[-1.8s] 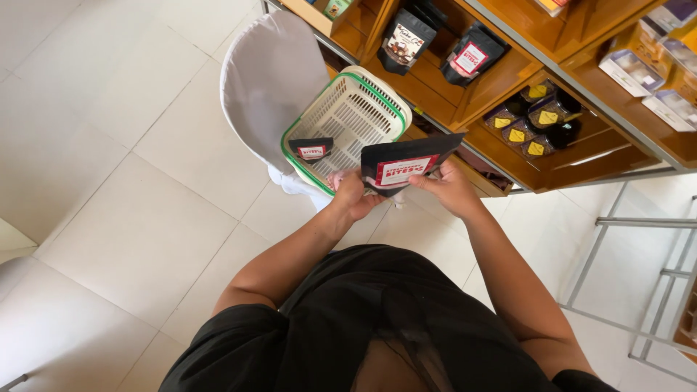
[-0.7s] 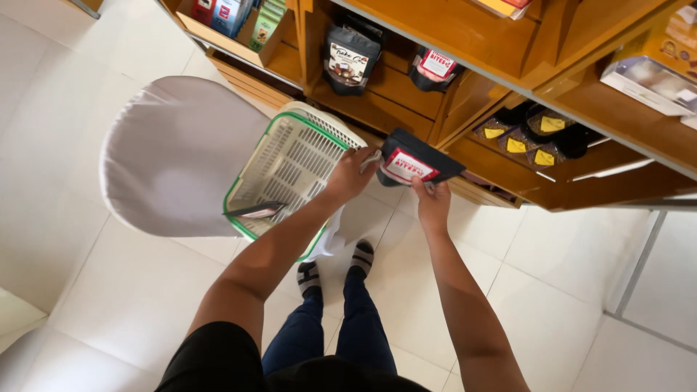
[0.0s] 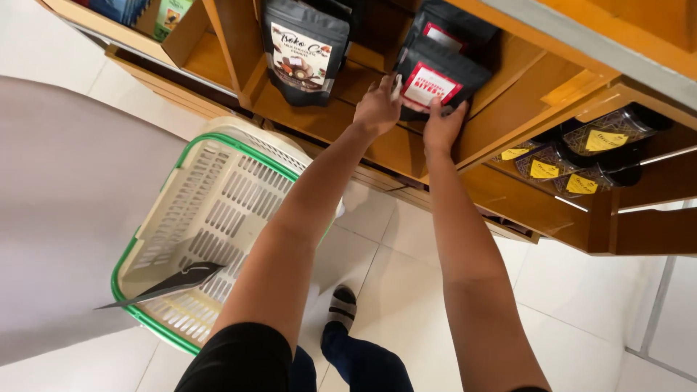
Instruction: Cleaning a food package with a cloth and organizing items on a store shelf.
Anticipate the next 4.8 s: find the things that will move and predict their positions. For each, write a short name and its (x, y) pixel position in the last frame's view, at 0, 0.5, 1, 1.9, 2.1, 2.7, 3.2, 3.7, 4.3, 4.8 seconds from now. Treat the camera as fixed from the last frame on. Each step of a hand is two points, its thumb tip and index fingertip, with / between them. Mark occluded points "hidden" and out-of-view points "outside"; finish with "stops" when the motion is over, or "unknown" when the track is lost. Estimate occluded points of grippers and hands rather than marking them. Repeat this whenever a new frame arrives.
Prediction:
black Strawberry Bites pouch with red label: (172, 285) (172, 285) (224, 261) outside outside outside outside outside outside outside
white cleaning cloth: (395, 87) (385, 117) (182, 239) outside outside outside outside outside outside outside
left hand: (400, 94)/(393, 81) (387, 129)/(379, 109) (185, 245)/(182, 225) outside outside outside outside outside outside outside
right hand: (435, 95)/(465, 92) (422, 122)/(439, 106) (253, 248)/(261, 217) (232, 324)/(237, 318) outside outside outside outside outside outside

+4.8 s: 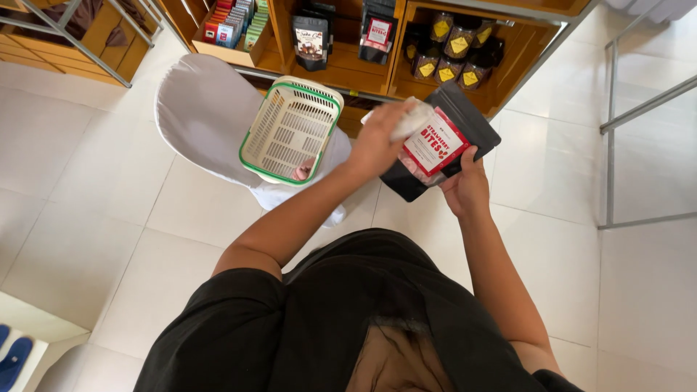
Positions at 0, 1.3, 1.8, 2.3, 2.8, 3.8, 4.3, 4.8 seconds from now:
black Strawberry Bites pouch with red label: (437, 143) (378, 130) (359, 120) (387, 128) (425, 126) (409, 119) (410, 116) (393, 119)
white cleaning cloth: (407, 119) (344, 133) (322, 119) (355, 130) (380, 129) (384, 118) (393, 116) (429, 105)
left hand: (405, 130)/(414, 107) (350, 106)/(355, 109) (322, 82)/(327, 89) (354, 84)/(364, 91) (383, 85)/(388, 93) (376, 127)/(399, 117) (379, 111)/(407, 100) (414, 126)/(442, 109)
right hand: (478, 148)/(463, 139) (389, 144)/(384, 140) (373, 160)/(393, 124) (385, 159)/(409, 139) (414, 160)/(429, 138) (413, 149)/(413, 135) (417, 140)/(413, 135) (409, 145)/(408, 137)

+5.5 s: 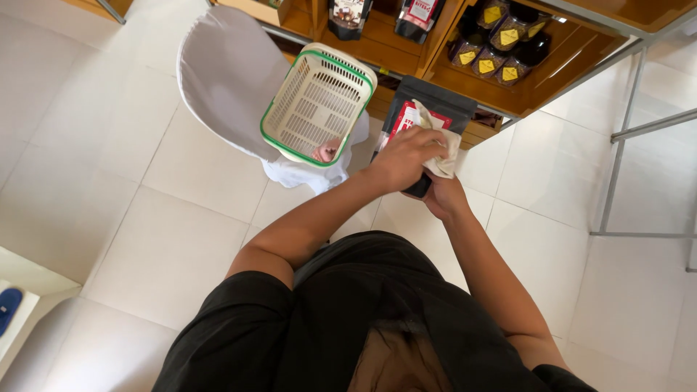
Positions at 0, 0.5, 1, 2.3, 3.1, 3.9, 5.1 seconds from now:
black Strawberry Bites pouch with red label: (424, 132) (435, 119) (414, 111) (422, 83) (422, 73) (400, 15) (425, 10)
white cleaning cloth: (440, 147) (412, 174) (361, 130) (375, 109) (366, 105) (382, 60) (372, 89)
left hand: (425, 157)/(445, 157) (392, 183)/(409, 184) (336, 132)/(342, 119) (393, 96)/(385, 89) (385, 75)/(370, 79) (384, 39)/(376, 35) (373, 62)/(374, 59)
right hand: (429, 160)/(432, 151) (443, 141)/(448, 137) (429, 132)/(413, 128) (429, 112)/(428, 107) (417, 104)/(426, 94) (399, 39)/(412, 27) (387, 73)/(390, 72)

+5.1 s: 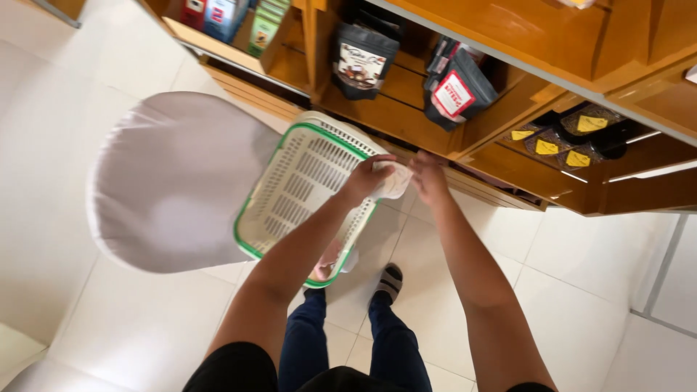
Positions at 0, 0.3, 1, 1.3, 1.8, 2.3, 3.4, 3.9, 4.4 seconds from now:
black Strawberry Bites pouch with red label: (455, 95) (455, 95) (455, 95) (455, 95) (455, 95) (455, 95) (455, 95) (455, 95) (475, 77)
white cleaning cloth: (393, 180) (338, 229) (360, 261) (423, 276) (407, 269) (348, 268) (352, 255) stops
left hand: (399, 169)/(398, 159) (333, 220)/(335, 206) (330, 267)/(328, 245) (415, 295)/(427, 277) (408, 285)/(407, 260) (353, 282)/(339, 261) (423, 247)/(423, 231) (436, 153)/(437, 146) (436, 74)/(437, 72)
right hand: (413, 159)/(417, 152) (379, 223)/(375, 213) (381, 242)/(388, 230) (430, 258)/(433, 249) (445, 285)/(444, 260) (375, 277)/(371, 255) (461, 246)/(456, 236) (476, 151)/(477, 146) (471, 114)/(492, 107)

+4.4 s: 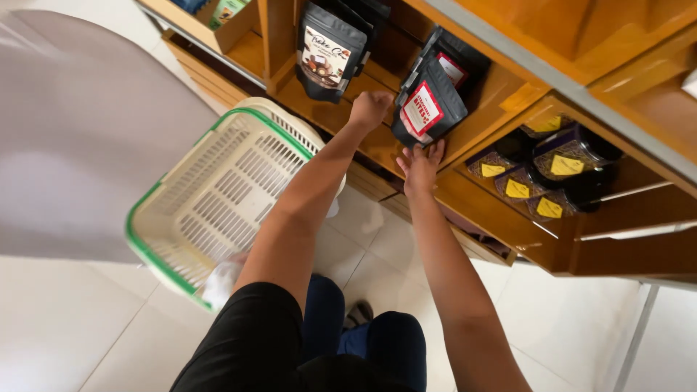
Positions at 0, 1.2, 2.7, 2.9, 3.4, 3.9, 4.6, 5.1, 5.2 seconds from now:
black Strawberry Bites pouch with red label: (426, 108) (439, 85) (441, 72) stops
left hand: (387, 99)/(390, 98) (403, 63)/(412, 57) (300, 320)/(314, 299) outside/(322, 359) outside outside outside outside outside
right hand: (418, 146)/(443, 144) (423, 121)/(453, 115) (344, 321)/(357, 280) (352, 389)/(359, 342) outside outside (39, 333)/(63, 305) (104, 180)/(114, 164) (131, 167)/(140, 152)

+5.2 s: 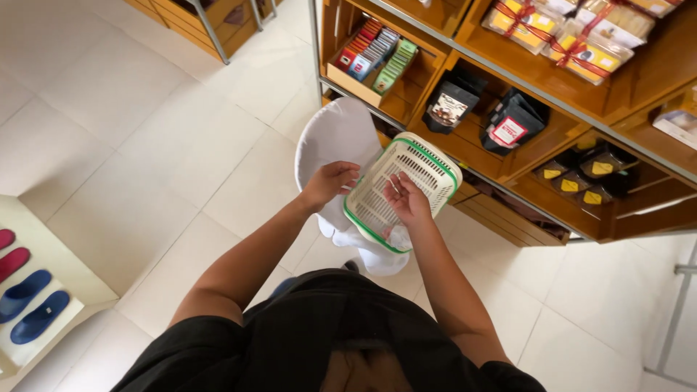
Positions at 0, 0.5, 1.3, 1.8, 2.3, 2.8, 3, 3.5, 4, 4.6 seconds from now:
left hand: (355, 173)/(358, 169) (390, 164)/(393, 164) (341, 155)/(347, 157) (332, 156)/(337, 157) (315, 162)/(321, 164) (285, 152)/(292, 155) (276, 141)/(280, 146) (268, 133)/(271, 139) (263, 139)/(268, 141) (236, 126)/(243, 125)
right hand: (402, 179)/(403, 173) (429, 197)/(430, 192) (352, 199)/(354, 195) (342, 198)/(342, 196) (324, 192)/(324, 190) (286, 155)/(292, 157) (276, 145)/(284, 148) (267, 148)/(273, 148) (263, 164)/(265, 162) (234, 159)/(236, 155)

